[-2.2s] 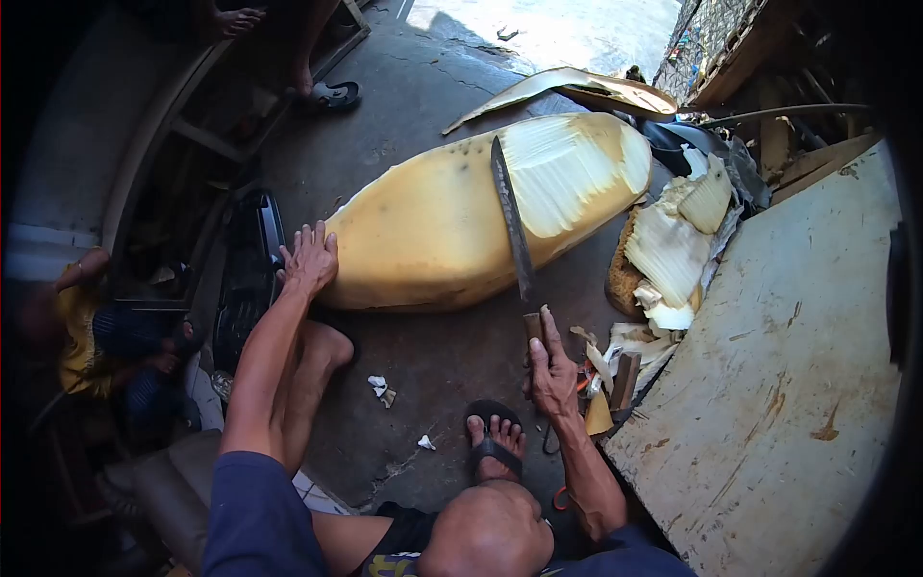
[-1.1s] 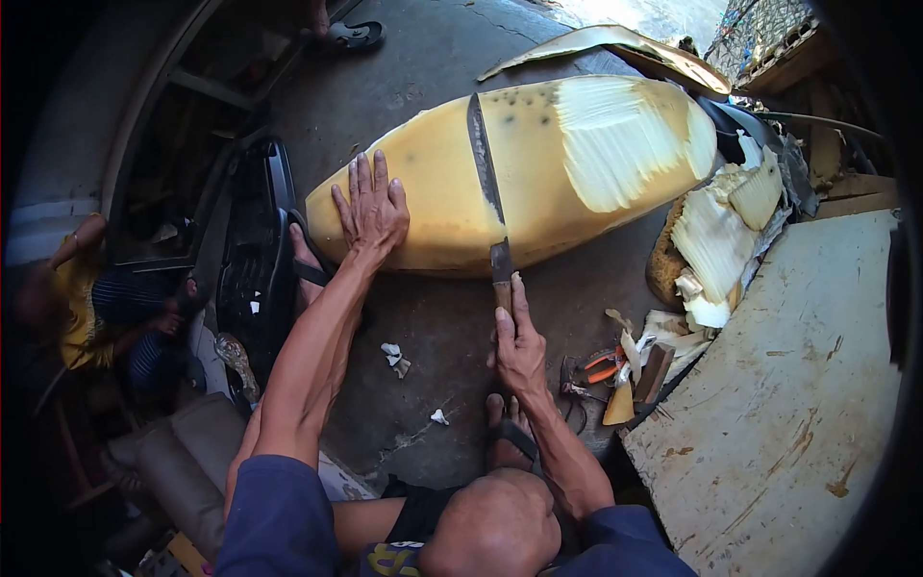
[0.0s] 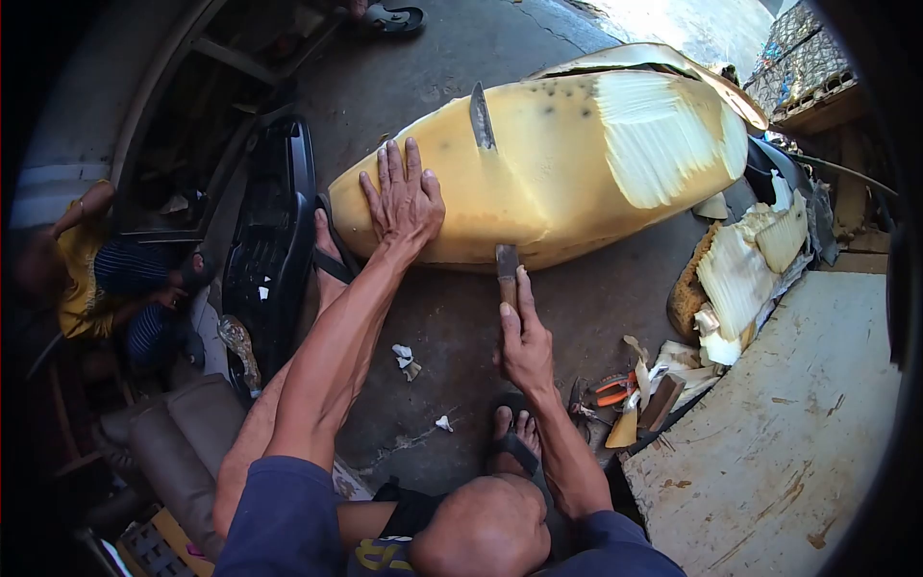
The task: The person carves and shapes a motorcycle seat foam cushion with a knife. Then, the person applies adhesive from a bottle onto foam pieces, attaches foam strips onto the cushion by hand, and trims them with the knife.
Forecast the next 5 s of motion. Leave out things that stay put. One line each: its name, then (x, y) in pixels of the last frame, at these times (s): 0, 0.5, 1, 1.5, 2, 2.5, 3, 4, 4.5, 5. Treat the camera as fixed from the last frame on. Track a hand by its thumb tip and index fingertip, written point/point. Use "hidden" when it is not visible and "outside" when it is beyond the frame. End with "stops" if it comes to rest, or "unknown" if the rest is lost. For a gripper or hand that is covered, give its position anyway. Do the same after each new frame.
long knife with wooden handle: (499, 202) (491, 228) (479, 234) (440, 197) (416, 195) (410, 234) (395, 241) (330, 200) (332, 243) (601, 159)
motorcycle seat foam cushion: (537, 170) (537, 170) (537, 170) (537, 170) (537, 170) (537, 170) (537, 170) (537, 170) (537, 170) (542, 140)
wide ridged foam slice: hidden hidden hidden hidden hidden hidden hidden hidden (687, 294) (718, 328)
left hand: (429, 178)/(409, 143) (429, 169)/(406, 135) (378, 175)/(362, 146) (373, 180)/(358, 147) (365, 186)/(349, 163) (509, 172)/(479, 132) (512, 171)/(481, 131) (507, 240)/(491, 149) (660, 390)/(761, 297) (398, 202)/(378, 185)
right hand: (507, 327)/(523, 287) (498, 318)/(519, 274) (493, 336)/(508, 293) (459, 302)/(469, 264) (454, 316)/(462, 275) (443, 337)/(455, 296) (419, 351)/(428, 315) (357, 300)/(368, 254) (398, 362)/(403, 316) (524, 251)/(539, 241)

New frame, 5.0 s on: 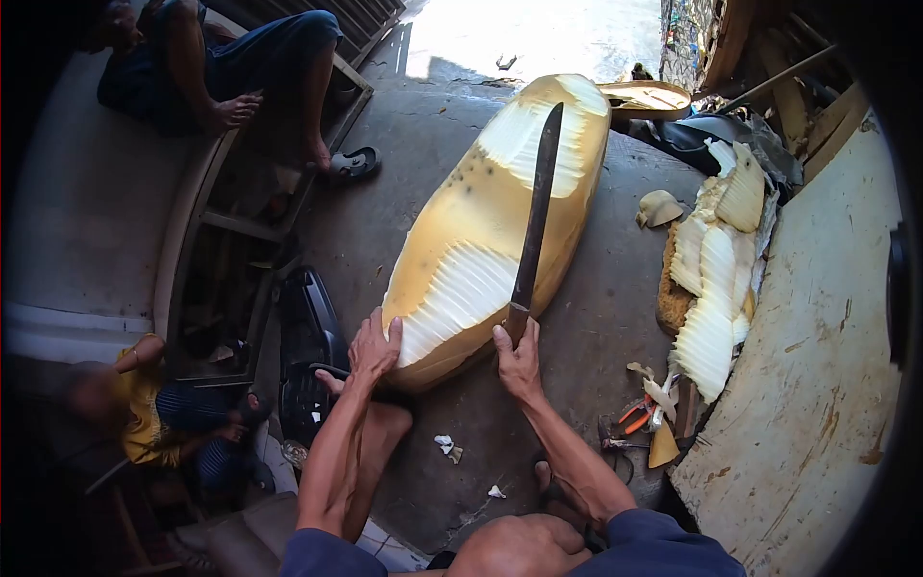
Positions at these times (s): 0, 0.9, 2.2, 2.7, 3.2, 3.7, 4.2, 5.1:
long knife with wooden handle: (534, 231) (658, 279) (616, 233) (599, 262) (591, 290) (572, 301) (543, 313) (519, 326)
motorcycle seat foam cushion: (495, 231) (510, 264) (512, 267) (490, 261) stops
left hand: (397, 322)/(380, 313) (521, 267)/(503, 237) (524, 269)/(503, 237) (523, 268)/(504, 238) (521, 264)/(499, 235) (518, 266)/(498, 235) (490, 278)/(464, 248) (446, 286)/(429, 256)
right hand: (498, 330)/(512, 317) (648, 363)/(654, 342) (618, 311)/(624, 291) (605, 351)/(609, 335) (601, 379)/(602, 362) (588, 386)/(588, 370) (555, 376)/(562, 349) (542, 408)/(552, 378)

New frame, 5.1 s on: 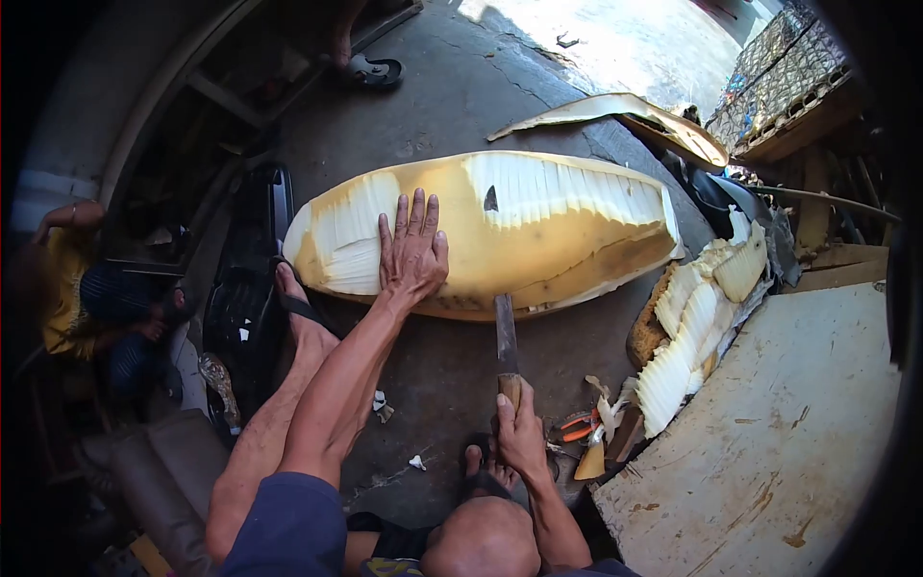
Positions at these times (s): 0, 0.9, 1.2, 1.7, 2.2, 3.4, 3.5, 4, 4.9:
long knife with wooden handle: (503, 306) (472, 279) (467, 268) (464, 274) (455, 276) (653, 341) (680, 343) (636, 267) (605, 274)
motorcycle seat foam cushion: (480, 234) (480, 234) (480, 234) (480, 234) (480, 234) (480, 234) (480, 234) (483, 203) (478, 231)
curved yellow foam slice with jagged edge: hidden hidden hidden hidden hidden (551, 206) (541, 174) (624, 380) (624, 380)
left hand: (438, 235)/(430, 197) (388, 199)/(393, 176) (373, 198)/(377, 179) (376, 199)/(374, 178) (369, 193)/(373, 176) (517, 251)/(527, 201) (514, 219)/(518, 178) (486, 217)/(478, 182) (503, 243)/(490, 201)
right hand: (503, 398)/(520, 370) (478, 356)/(489, 334) (477, 354)/(484, 334) (474, 355)/(477, 336) (468, 357)/(467, 344) (599, 419)/(614, 398) (614, 427)/(632, 405) (595, 376)/(621, 342) (583, 369)/(605, 336)

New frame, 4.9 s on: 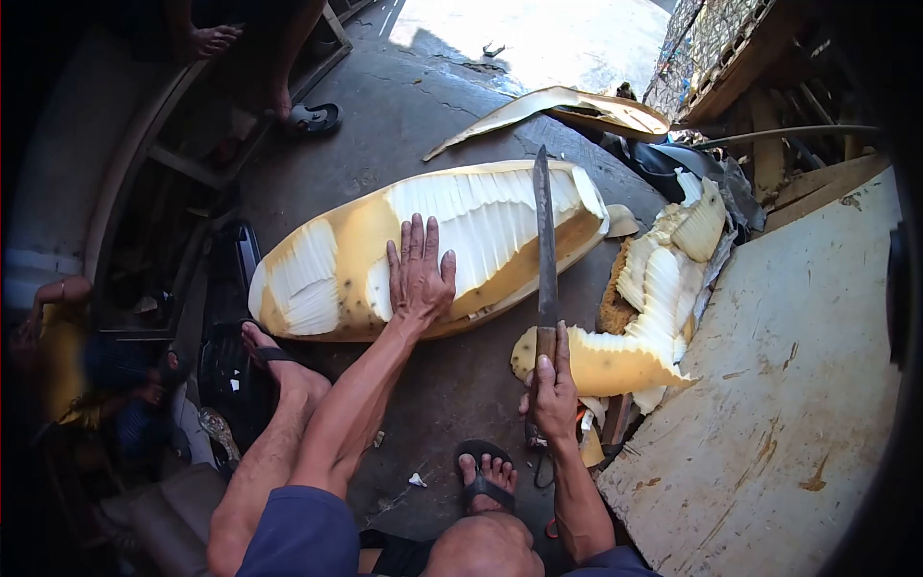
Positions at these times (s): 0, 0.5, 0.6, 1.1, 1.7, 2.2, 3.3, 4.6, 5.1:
long knife with wooden handle: (547, 263) (525, 223) (527, 262) (506, 236) (503, 264) (487, 264) (463, 302) (419, 289) (406, 289)
right hand: (543, 358)/(562, 323) (532, 337)/(549, 304) (528, 349)/(547, 315) (519, 327)/(532, 292) (518, 366)/(530, 329) (508, 372)/(519, 336) (484, 389)/(493, 351) (444, 373)/(450, 334) (432, 368)/(439, 330)

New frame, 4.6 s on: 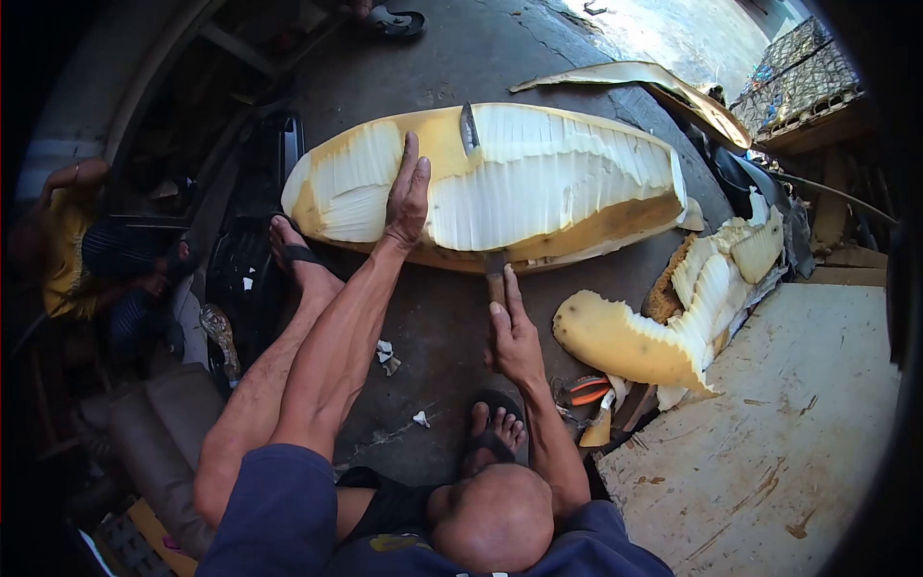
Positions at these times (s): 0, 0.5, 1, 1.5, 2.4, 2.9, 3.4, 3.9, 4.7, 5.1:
long knife with wooden handle: (487, 219) (473, 216) (463, 211) (454, 212) (448, 137) (713, 343) (743, 216) (678, 191) (635, 212) (569, 239)
motorcycle seat foam cushion: (483, 188) (483, 188) (483, 188) (483, 188) (483, 188) (483, 188) (489, 175) (494, 183) (559, 195) (530, 216)
thin white foam slice: hidden hidden hidden hidden hidden (633, 59) (705, 160) stops
left hand: (424, 154)/(412, 129) (409, 163)/(404, 137) (392, 159)/(399, 140) (352, 179)/(358, 160) (509, 259)/(494, 189) (690, 117)/(671, 78) (584, 182)/(567, 138) (602, 218)/(603, 172) (450, 250)/(483, 223) (401, 211)/(426, 187)
right hand: (493, 316)/(507, 275) (481, 306)/(496, 268) (470, 303)/(488, 267) (460, 305)/(479, 271) (459, 345)/(500, 267) (623, 434)/(652, 407) (651, 333)/(670, 316) (662, 200)/(682, 203) (587, 316)/(598, 301) (542, 342)/(569, 306)

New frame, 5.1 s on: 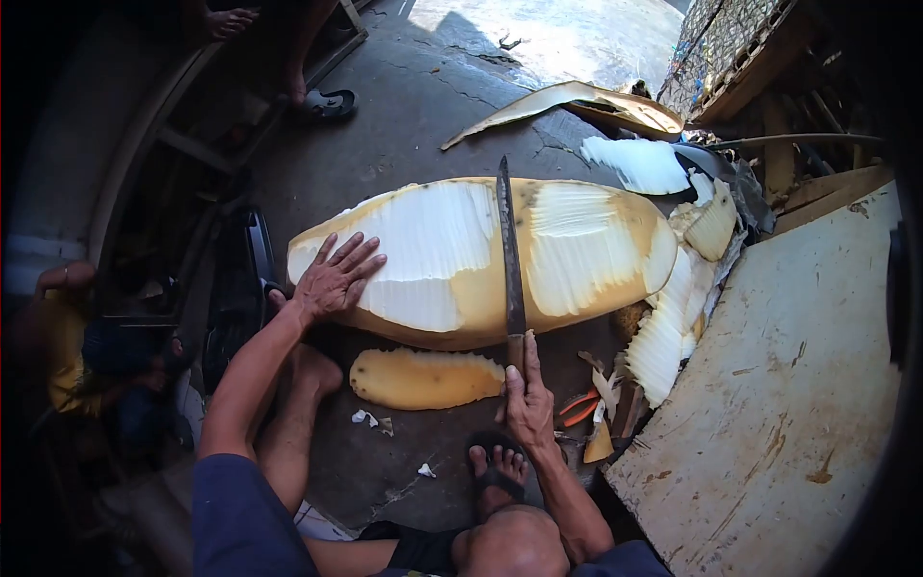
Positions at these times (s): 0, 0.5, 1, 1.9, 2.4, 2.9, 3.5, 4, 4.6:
long knife with wooden handle: (513, 277) (510, 285) (501, 317) (476, 320) (463, 327) (438, 295) (429, 317) (389, 280) (368, 293)
left hand: (362, 285)/(380, 259) (400, 262)/(397, 224) (401, 262)/(396, 224) (401, 256)/(396, 219) (398, 258)/(395, 222) (370, 252)/(361, 220) (338, 248)/(325, 220) (327, 257)/(310, 232) (268, 245)/(283, 241)
right hand: (510, 375)/(528, 337) (509, 380)/(530, 342) (502, 413)/(522, 376) (477, 389)/(494, 351) (472, 428)/(492, 391) (459, 410)/(474, 368) (441, 387)/(454, 347) (414, 373)/(423, 331) (392, 373)/(403, 334)

